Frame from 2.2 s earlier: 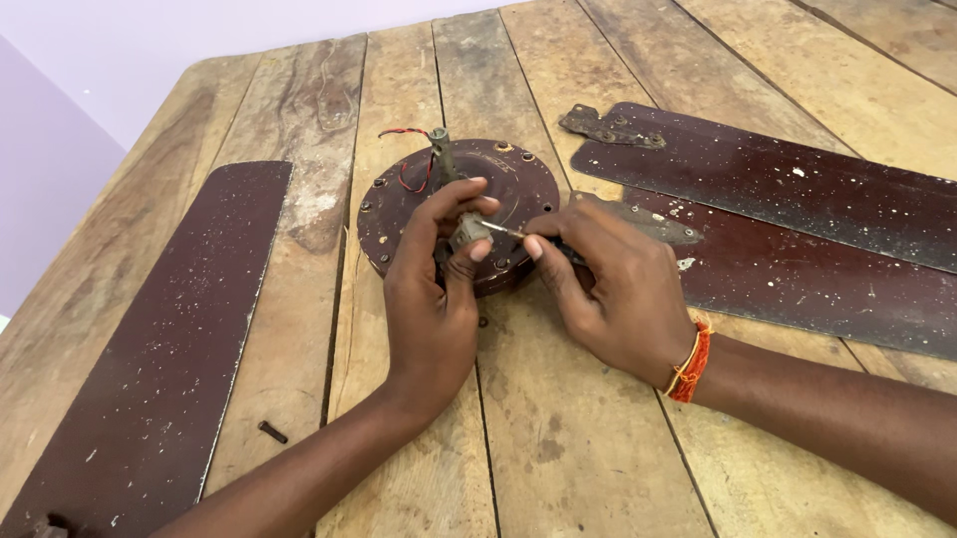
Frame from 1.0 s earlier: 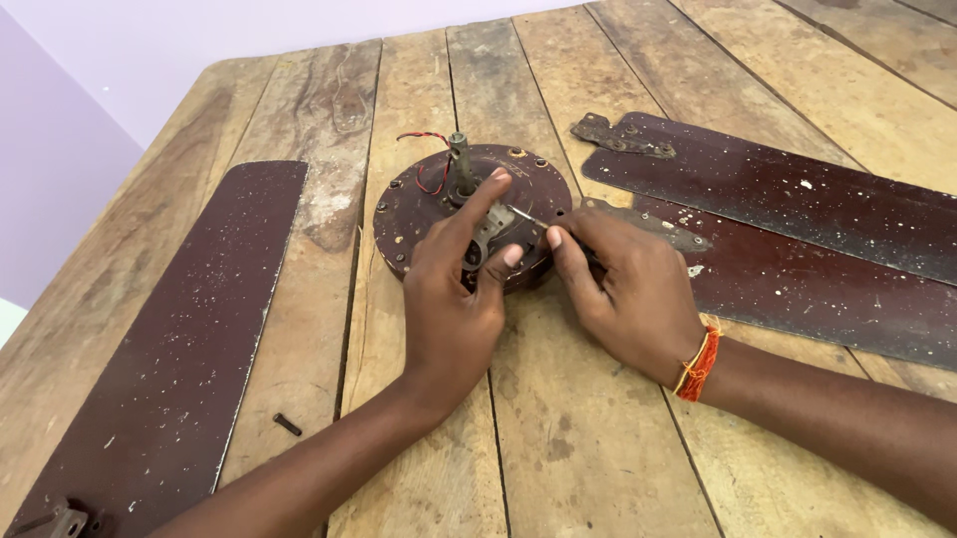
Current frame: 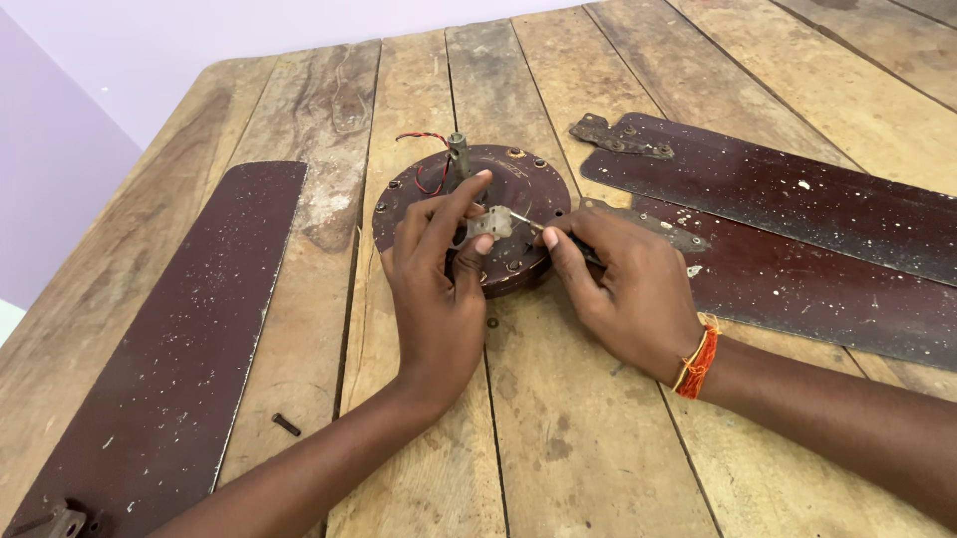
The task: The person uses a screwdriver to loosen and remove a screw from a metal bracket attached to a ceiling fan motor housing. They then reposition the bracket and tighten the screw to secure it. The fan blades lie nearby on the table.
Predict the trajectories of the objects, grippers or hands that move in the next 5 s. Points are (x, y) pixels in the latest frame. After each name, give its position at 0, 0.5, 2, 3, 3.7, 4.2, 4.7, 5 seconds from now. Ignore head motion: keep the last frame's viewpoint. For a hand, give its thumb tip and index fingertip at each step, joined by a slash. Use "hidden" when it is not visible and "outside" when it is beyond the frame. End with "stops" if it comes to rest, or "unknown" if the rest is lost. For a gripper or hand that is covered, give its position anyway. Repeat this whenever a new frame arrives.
small grey metal bracket with ring: (490, 224) (470, 225) (440, 228) (467, 227) (477, 231) (430, 220) (434, 225) (445, 228)
clear-handled screwdriver with red cap: (571, 241) (571, 244) (583, 240) (588, 231) (540, 206) (579, 223) (634, 203) (629, 197)
left hand: (492, 234)/(487, 175) (486, 230)/(473, 181) (463, 234)/(433, 203) (464, 239)/(426, 206) (504, 255)/(481, 206) (459, 233)/(437, 200) (467, 237)/(442, 211) (481, 249)/(443, 208)
right hand: (552, 235)/(558, 235) (550, 238)/(553, 237) (557, 231)/(564, 223) (585, 204)/(586, 213) (556, 230)/(541, 214) (583, 229)/(581, 156) (582, 210)/(564, 196) (575, 212)/(560, 207)

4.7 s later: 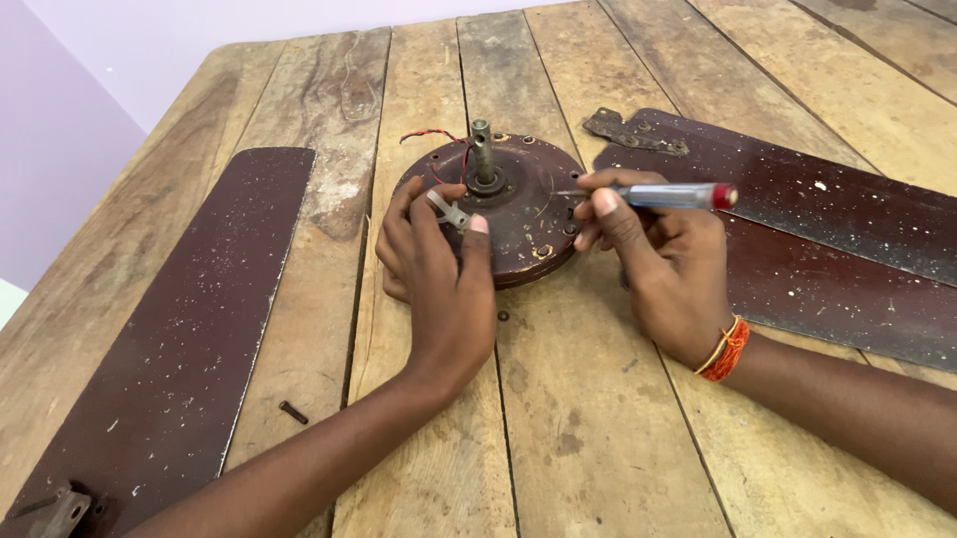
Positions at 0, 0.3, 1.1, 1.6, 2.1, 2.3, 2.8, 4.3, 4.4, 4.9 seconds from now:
small grey metal bracket with ring: (450, 212) (461, 216) (463, 214) (464, 215) (464, 216) (464, 216) (462, 217) (466, 213) (466, 215) (474, 236)
clear-handled screwdriver with red cap: (658, 196) (653, 190) (641, 195) (639, 197) (639, 196) (641, 195) (635, 198) (668, 172) (679, 154) (553, 207)
left hand: (483, 225)/(458, 198) (497, 238)/(459, 195) (497, 238)/(462, 194) (496, 238)/(462, 193) (497, 239)/(462, 195) (495, 240)/(463, 194) (495, 240)/(463, 196) (496, 245)/(459, 197) (497, 242)/(453, 188) (514, 250)/(451, 161)
right hand: (604, 201)/(585, 187) (597, 203)/(580, 198) (590, 209)/(573, 200) (584, 212)/(565, 204) (585, 210)/(566, 204) (588, 209)/(569, 203) (582, 214)/(564, 206) (615, 180)/(591, 186) (635, 171)/(613, 199) (556, 231)/(594, 243)

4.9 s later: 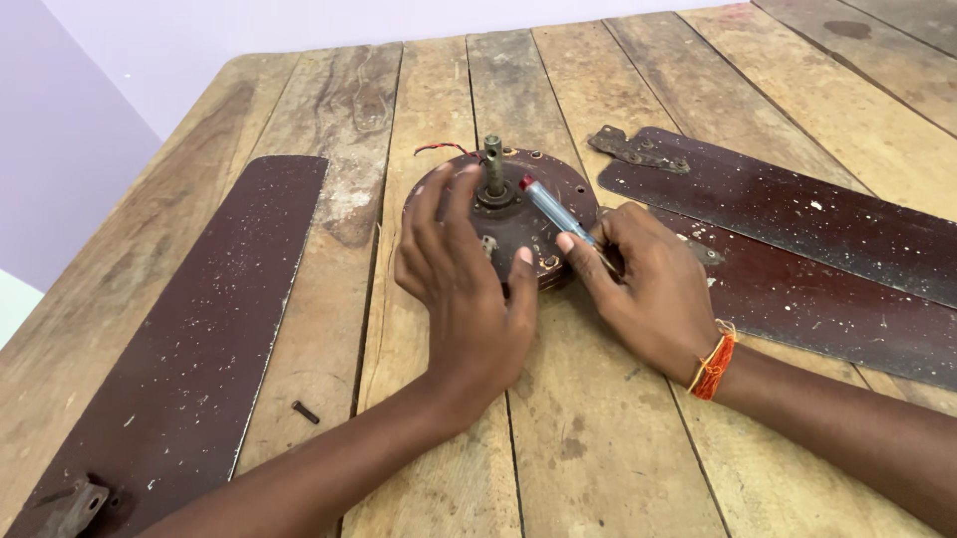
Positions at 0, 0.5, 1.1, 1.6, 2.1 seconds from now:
small grey metal bracket with ring: (487, 245) (471, 243) (452, 239) stops
clear-handled screwdriver with red cap: (562, 220) (568, 317) (594, 431) stops
left hand: (524, 260)/(468, 175) (510, 224)/(520, 238) (498, 229)/(512, 317) (479, 227)/(493, 309) (479, 227)/(493, 309)
right hand: (564, 243)/(600, 255) (605, 215)/(612, 284) (622, 195)/(609, 291) (622, 193)/(617, 295) (617, 199)/(618, 302)

